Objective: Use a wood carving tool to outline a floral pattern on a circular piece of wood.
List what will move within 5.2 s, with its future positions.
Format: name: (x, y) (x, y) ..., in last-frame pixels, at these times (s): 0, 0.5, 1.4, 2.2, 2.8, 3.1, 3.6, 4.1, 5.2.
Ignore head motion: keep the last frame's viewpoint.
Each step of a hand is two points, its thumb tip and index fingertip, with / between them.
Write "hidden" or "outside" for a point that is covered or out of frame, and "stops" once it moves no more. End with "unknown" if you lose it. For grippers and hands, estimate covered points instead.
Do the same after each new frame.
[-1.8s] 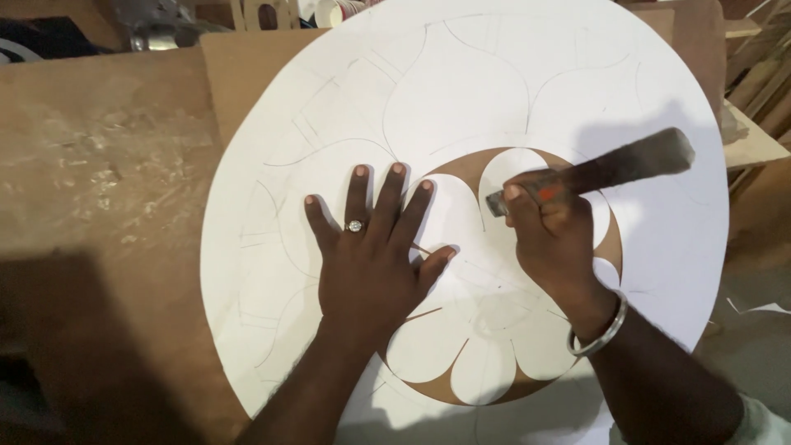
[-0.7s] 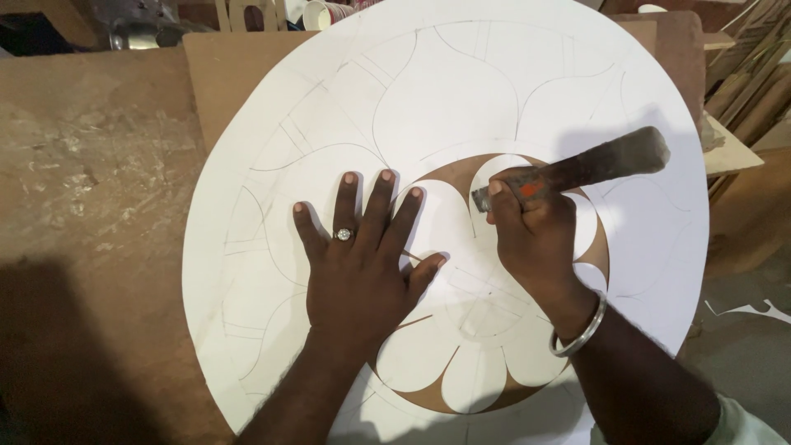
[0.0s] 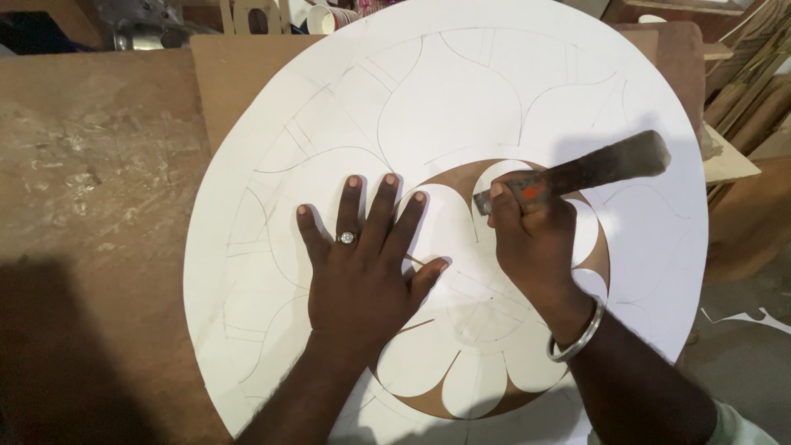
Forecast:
flat metal carving chisel: (572, 176) (569, 173) (565, 173) (555, 182) (552, 191) (552, 196) (553, 204) (548, 206) (518, 292)
round white paper floral stencil: (462, 261) (462, 261) (462, 261) (462, 261) (462, 261) (462, 261) (462, 261) (462, 261) (498, 240)
left hand: (445, 262)/(415, 197) (444, 264)/(414, 198) (441, 264)/(413, 196) (437, 262)/(410, 193) (437, 261)/(408, 192) (437, 259)/(409, 191) (437, 259)/(410, 189) (436, 258)/(407, 187) (435, 255)/(392, 186)
right hand: (498, 187)/(491, 194) (495, 189)/(491, 196) (490, 193)/(487, 203) (484, 200)/(482, 210) (484, 209)/(482, 215) (485, 213)/(483, 218) (486, 222)/(485, 230) (484, 224)/(484, 232) (527, 271)/(537, 221)

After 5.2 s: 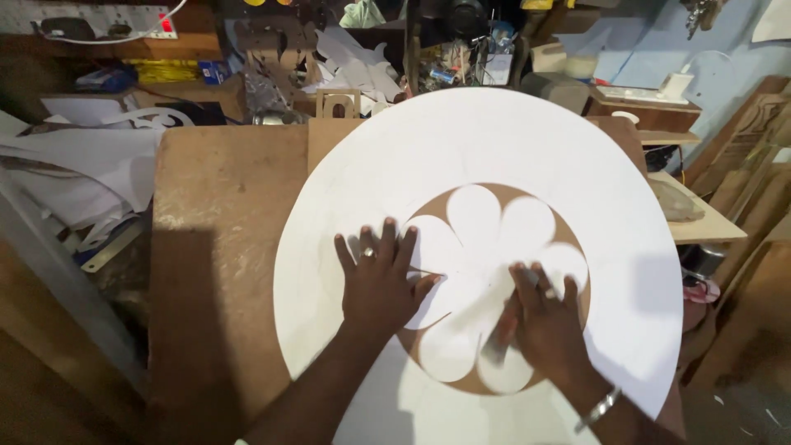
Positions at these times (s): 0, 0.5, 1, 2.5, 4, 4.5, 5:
flat metal carving chisel: (507, 326) (479, 267) (561, 303) (513, 285) (556, 290) (562, 297) (565, 319)
round white paper floral stencil: (480, 272) (495, 255) (497, 281) (494, 282) (450, 275) (440, 298) (432, 313)
left hand: (436, 280)/(409, 230) (505, 422)/(487, 368) (460, 394)/(453, 342) (459, 395)/(452, 345) (464, 406)/(450, 367) (469, 403)/(464, 353) (481, 406)/(469, 351)
right hand: (515, 311)/(519, 269) (489, 259)/(471, 225) (523, 295)/(503, 288) (489, 309)/(491, 309) (518, 268)/(511, 256) (521, 278)/(514, 266) (524, 306)/(509, 296)

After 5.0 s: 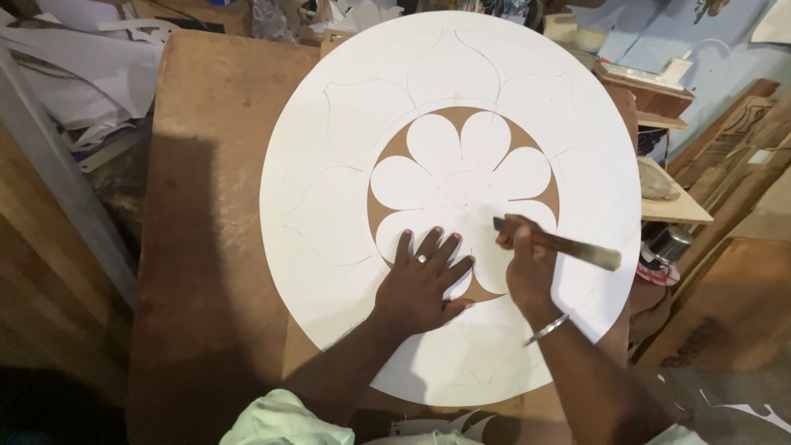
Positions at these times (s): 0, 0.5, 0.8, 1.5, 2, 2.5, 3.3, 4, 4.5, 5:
flat metal carving chisel: (556, 242) (546, 263) (544, 261) (530, 254) (528, 252) (525, 254) (520, 243) (519, 245) stops
left hand: (472, 304)/(467, 258) (471, 309)/(470, 263) (472, 311)/(467, 268) (471, 317)/(466, 277) (471, 313)/(459, 270) (470, 314)/(459, 271) (465, 308)/(457, 265) stops
right hand: (522, 227)/(507, 219) (505, 250)/(500, 244) (502, 251)/(495, 249) (493, 251)/(488, 255) (489, 251)/(484, 257) (488, 254)/(482, 263) (484, 253)/(483, 258) (483, 257)/(482, 261) (481, 260)/(480, 264) (482, 263)/(481, 266)

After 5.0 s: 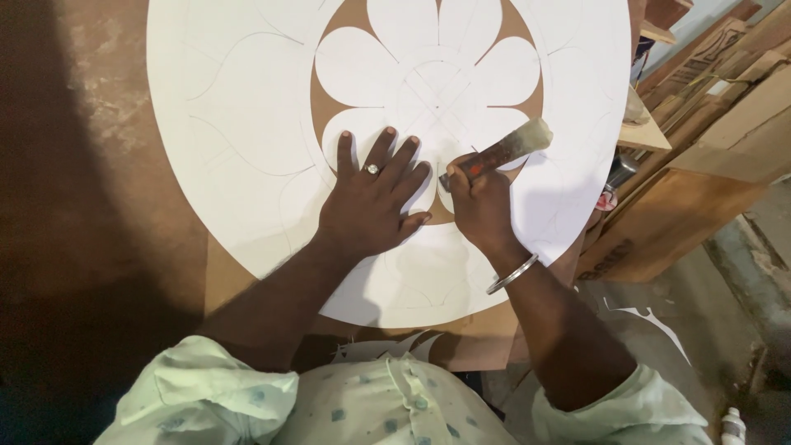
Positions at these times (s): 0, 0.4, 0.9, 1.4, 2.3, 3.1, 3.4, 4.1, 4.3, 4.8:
flat metal carving chisel: (496, 156) (496, 157) (496, 159) (495, 163) (490, 168) (488, 171) (488, 173) (504, 176) (500, 177) (518, 183)
left hand: (426, 217)/(422, 165) (426, 216)/(422, 165) (426, 215)/(423, 163) (426, 216)/(422, 164) (425, 217)/(422, 165) (426, 218)/(422, 166) (425, 217)/(422, 166) (427, 218)/(425, 166) (426, 210)/(425, 162) (433, 179)/(432, 174)
right hand: (452, 168)/(450, 171) (452, 171)/(450, 175) (453, 172)/(450, 176) (453, 177)/(451, 179) (449, 184)/(449, 191) (450, 188)/(452, 194) (450, 192)/(452, 196) (459, 184)/(457, 184) (451, 184)/(449, 183) (463, 179)/(459, 175)

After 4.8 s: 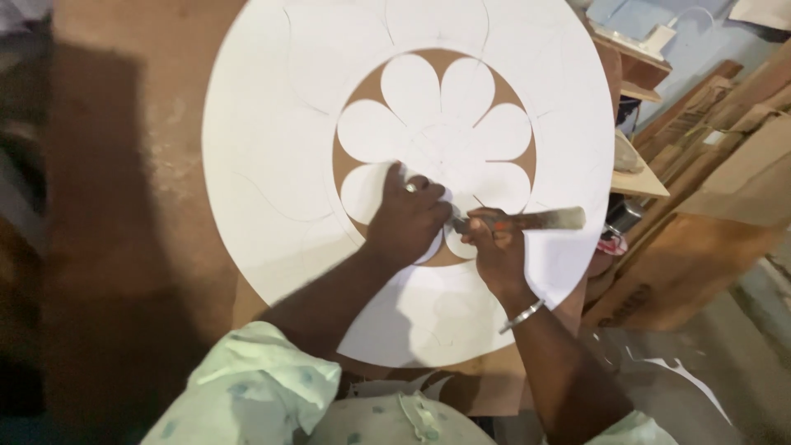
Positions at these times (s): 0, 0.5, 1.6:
flat metal carving chisel: (520, 222) (534, 229) (516, 239)
left hand: (443, 217)/(442, 213) (439, 275)/(436, 270) (414, 285)/(401, 238)
right hand: (471, 220)/(467, 216) (490, 221)/(486, 215) (482, 230)/(473, 224)

